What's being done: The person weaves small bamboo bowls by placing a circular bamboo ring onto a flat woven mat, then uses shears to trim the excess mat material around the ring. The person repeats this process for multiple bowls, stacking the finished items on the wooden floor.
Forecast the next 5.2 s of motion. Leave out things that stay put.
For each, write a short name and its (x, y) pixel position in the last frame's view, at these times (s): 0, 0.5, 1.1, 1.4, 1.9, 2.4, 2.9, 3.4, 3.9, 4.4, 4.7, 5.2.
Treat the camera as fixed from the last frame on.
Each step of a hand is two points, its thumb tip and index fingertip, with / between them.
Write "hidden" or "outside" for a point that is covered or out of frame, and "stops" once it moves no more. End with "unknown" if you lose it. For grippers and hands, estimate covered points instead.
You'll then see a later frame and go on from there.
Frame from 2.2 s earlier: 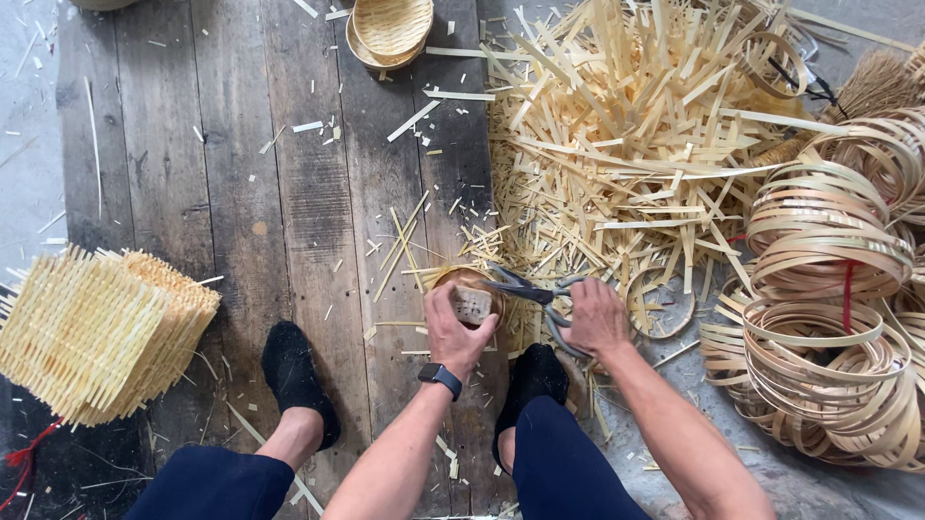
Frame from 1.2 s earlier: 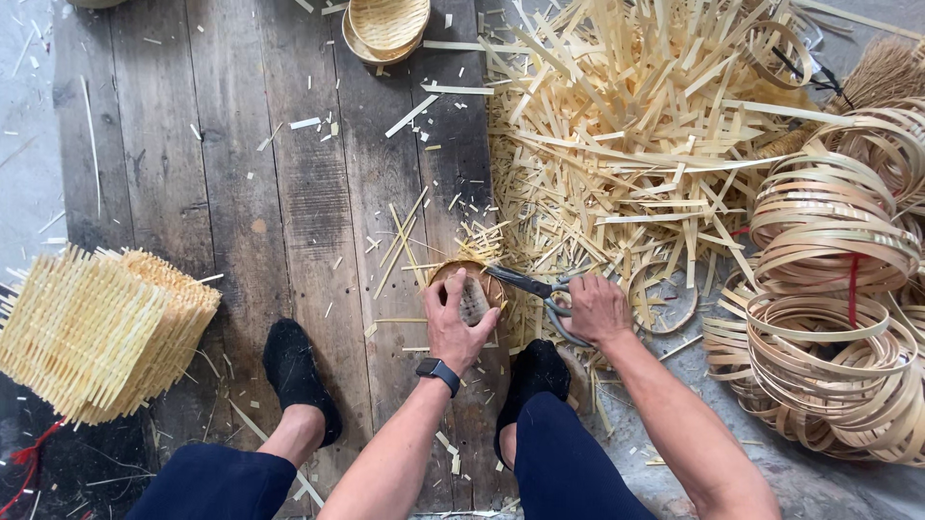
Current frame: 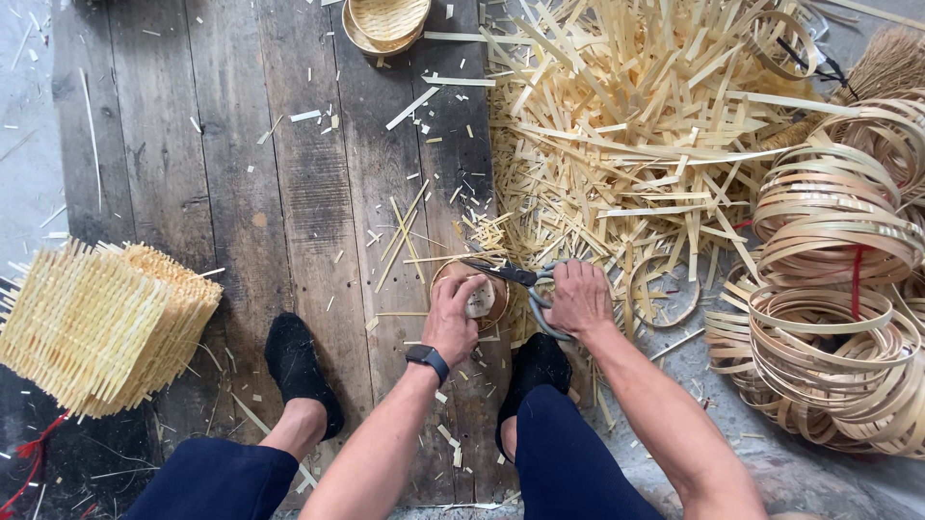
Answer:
large metal shears: (532, 280) (534, 280) (566, 241) stops
round wooden mold with block handle: (476, 296) (475, 298) (470, 301) (486, 313) (482, 306) (474, 305) (504, 303) (504, 311) (517, 312) (469, 296) (458, 282) (463, 274)
small woven bamboo bowl: (462, 266) (465, 267) (471, 269) (481, 280) (483, 278) (474, 279) (481, 284) (456, 303) outside outside stops
woven bamboo mat: (82, 324) (82, 324) (82, 324) (82, 324) (82, 324) (82, 324) (82, 324) (82, 324) (82, 324) (82, 324) (82, 324) (11, 278)
left hand: (463, 320)/(482, 278) (478, 324)/(493, 293) (448, 274)/(439, 269) (465, 293)/(456, 287) (452, 286)/(455, 285) (459, 326)/(465, 324) (474, 296)/(473, 282) (433, 262)/(437, 278) (383, 166)/(413, 178) (445, 288)/(428, 267) (273, 265)/(236, 234) (59, 277)/(59, 274)
right hand: (544, 290)/(566, 283) (549, 294)/(567, 278) (558, 280)/(588, 260) (501, 287)/(505, 281) (508, 297)/(509, 298) (505, 312)/(505, 314) (482, 309)/(494, 312) (514, 316)/(508, 314) (525, 314)/(518, 313) (500, 294)/(489, 289) (488, 290)/(477, 288) (501, 303)/(490, 304)

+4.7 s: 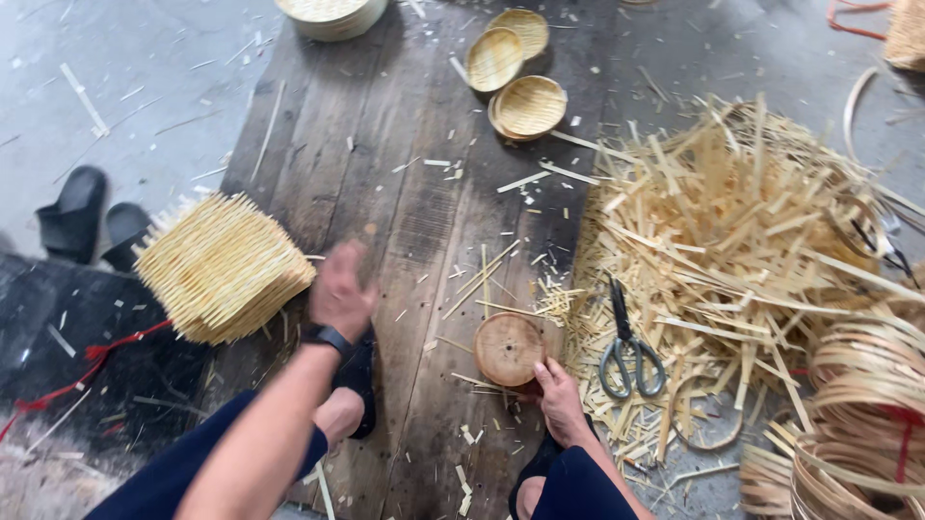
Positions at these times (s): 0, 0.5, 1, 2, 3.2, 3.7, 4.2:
woven bamboo mat: (214, 260) (198, 224) (510, 359) stops
thin bamboo ring: hidden hidden hidden hidden (550, 476) (522, 478) (516, 378)
left hand: (376, 280)/(361, 246) (220, 234)/(221, 232) (502, 413)/(514, 394) (443, 350)/(425, 334) (515, 351)/(528, 382) (501, 340)/(495, 397) (471, 317)/(494, 345)
right hand: (538, 366)/(527, 361) (544, 382)/(531, 381) (549, 368)/(544, 364) (653, 401)/(664, 401) (537, 408)/(539, 390) (511, 406)/(513, 408) (540, 359)/(544, 340)

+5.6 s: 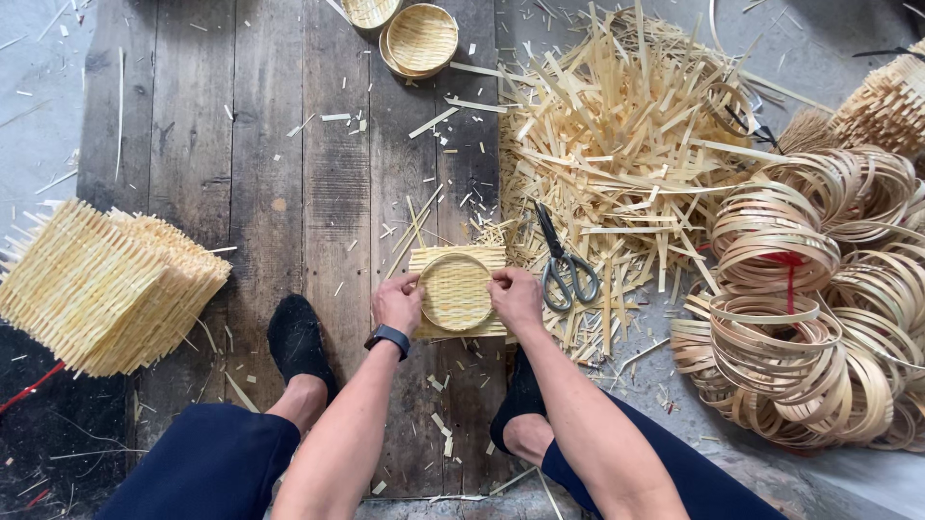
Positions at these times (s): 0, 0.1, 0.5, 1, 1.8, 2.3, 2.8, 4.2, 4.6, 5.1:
large metal shears: (558, 257) (558, 257) (558, 257) (558, 257) (558, 257) (558, 257) (558, 257) (558, 257) (556, 269) (556, 282)
woven bamboo mat: (457, 292) (457, 292) (457, 292) (457, 292) (457, 292) (471, 285) (471, 284) (451, 247) (464, 248) (469, 248)
left hand: (423, 284)/(419, 269) (424, 286)/(420, 271) (421, 285)/(413, 276) (424, 290)/(416, 279) (428, 283)/(420, 278) (471, 258)/(471, 256) (467, 258)/(466, 257) (443, 296)/(441, 251) (443, 303)/(468, 265) (465, 314)/(445, 265)
right hand: (488, 283)/(494, 276) (488, 284)/(492, 277) (485, 283)/(489, 277) (487, 282)/(491, 277) (488, 280)/(494, 278) (457, 327)/(448, 342) (483, 275)/(490, 294) (551, 302)/(576, 271) (551, 325)/(557, 303) (524, 315)/(522, 330)

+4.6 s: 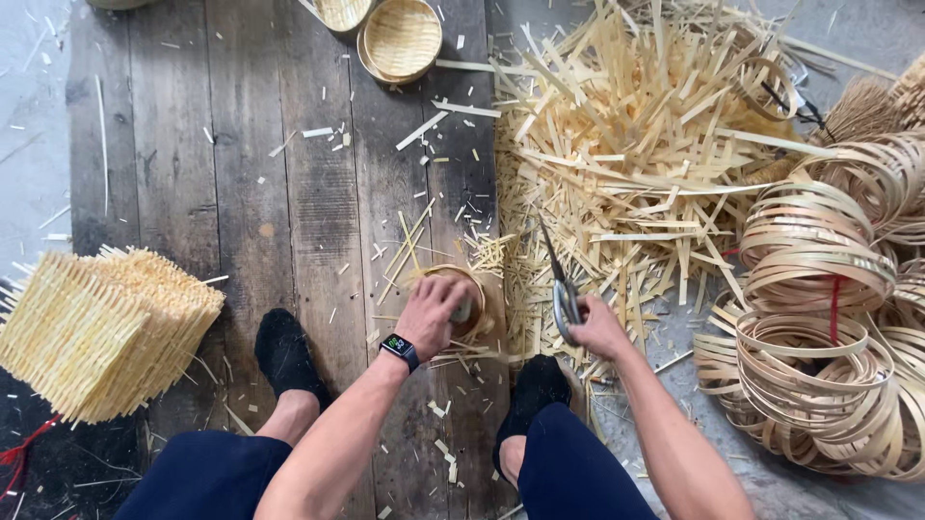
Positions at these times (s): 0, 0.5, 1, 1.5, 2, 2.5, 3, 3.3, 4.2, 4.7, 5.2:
large metal shears: (561, 289) (547, 325) (541, 324) (549, 308) (549, 307) (550, 305) (546, 300) (551, 303) (541, 304) (531, 304) (538, 301)
round wooden mold with block handle: (461, 303) (460, 301) (465, 302) (471, 305) (476, 308) (477, 314) (480, 313) (476, 311) (474, 311) (476, 312) (479, 317)
woven bamboo mat: (455, 273) (460, 271) (466, 273) (472, 274) (471, 277) stops
left hand: (445, 317)/(468, 280) (469, 328)/(444, 279) (478, 331)/(455, 276) (485, 329)/(453, 279) (473, 334)/(480, 287) (463, 337)/(495, 305) (493, 340)/(470, 288) (486, 338)/(458, 284) (476, 332)/(468, 284) (468, 332)/(489, 289) (490, 336)/(466, 287)
right hand: (563, 334)/(570, 309) (528, 335)/(529, 349) (536, 340)/(563, 321) (554, 317)/(572, 313) (554, 318)/(575, 310) (555, 317)/(577, 305) (555, 321)/(576, 302) (582, 308)/(584, 312) (551, 322)/(573, 306) (547, 323)/(564, 309) (550, 324)/(570, 299)

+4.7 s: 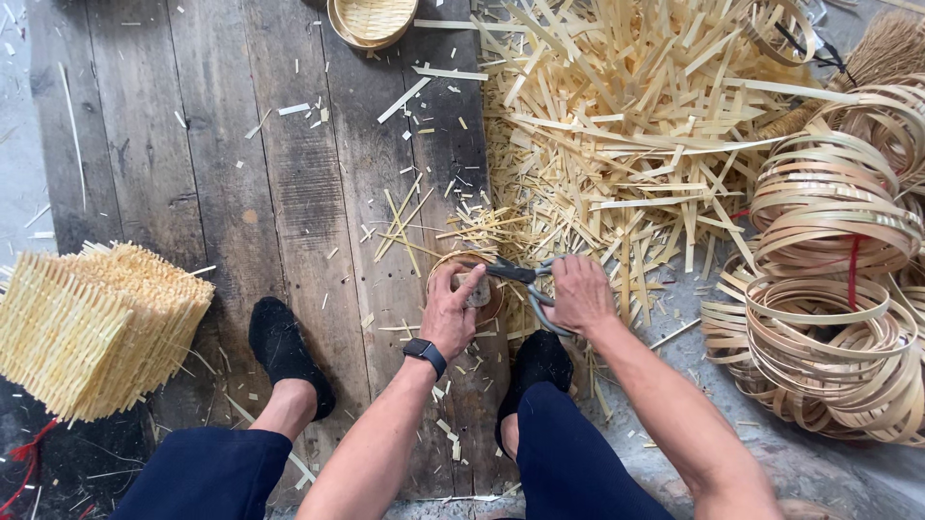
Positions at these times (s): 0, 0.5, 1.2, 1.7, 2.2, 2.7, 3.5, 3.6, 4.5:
large metal shears: (529, 277) (537, 274) (544, 278) (574, 243) stops
round wooden mold with block handle: (473, 289) (476, 293) (474, 298) (473, 302) (481, 315) (470, 299) (496, 299) (497, 299) (509, 304)
woven bamboo mat: (465, 257) (464, 260) (465, 264) (473, 270) (480, 281) (469, 315) (476, 286) (474, 281) outside
left hand: (466, 310)/(484, 264) (488, 313)/(461, 263) (470, 326)/(484, 270) (453, 274)/(448, 267) (461, 283)/(461, 274) (434, 294)/(444, 293) (466, 300)/(461, 289) (475, 288)/(470, 277) (432, 230)/(444, 247)
right hand: (549, 295)/(566, 280) (552, 296)/(572, 270) (570, 283)/(577, 280) (550, 284)/(572, 256) (502, 287)/(504, 281) (504, 303)/(501, 309) (484, 312)/(509, 290) (480, 311)/(501, 298) (516, 305)/(510, 304)

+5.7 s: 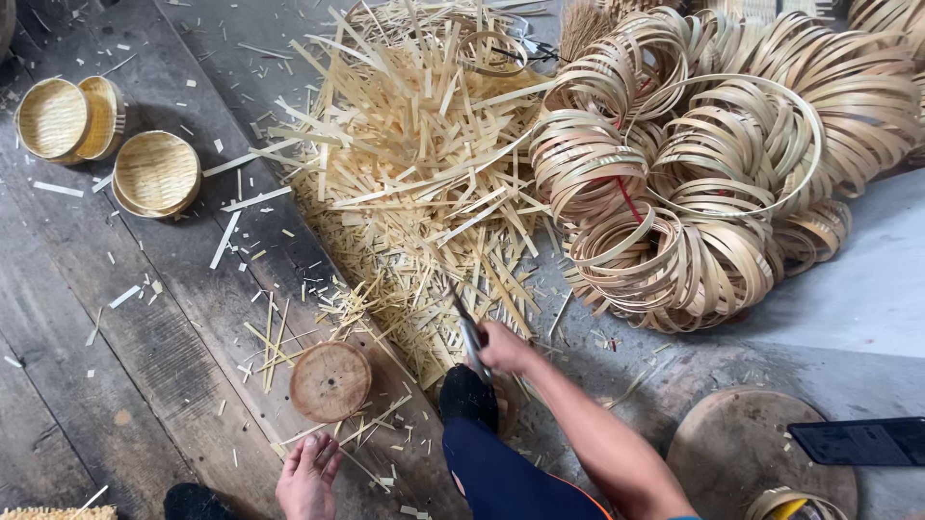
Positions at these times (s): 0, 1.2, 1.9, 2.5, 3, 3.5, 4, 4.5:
large metal shears: (470, 329) (586, 261) (501, 313) (445, 298) (439, 289) stops
woven bamboo mat: (58, 514) (58, 514) (58, 514) (58, 514) (58, 514) (58, 514) outside outside
left hand: (309, 433)/(311, 430) (314, 436)/(317, 435) (318, 438)/(320, 435) (277, 442)/(271, 441) unknown
right hand: (463, 360)/(472, 347) (571, 248)/(557, 273) (477, 309)/(502, 325) (441, 335)/(445, 326) (427, 384)/(429, 383) (430, 374)/(432, 372) (423, 354)/(426, 350) (423, 354)/(426, 351)

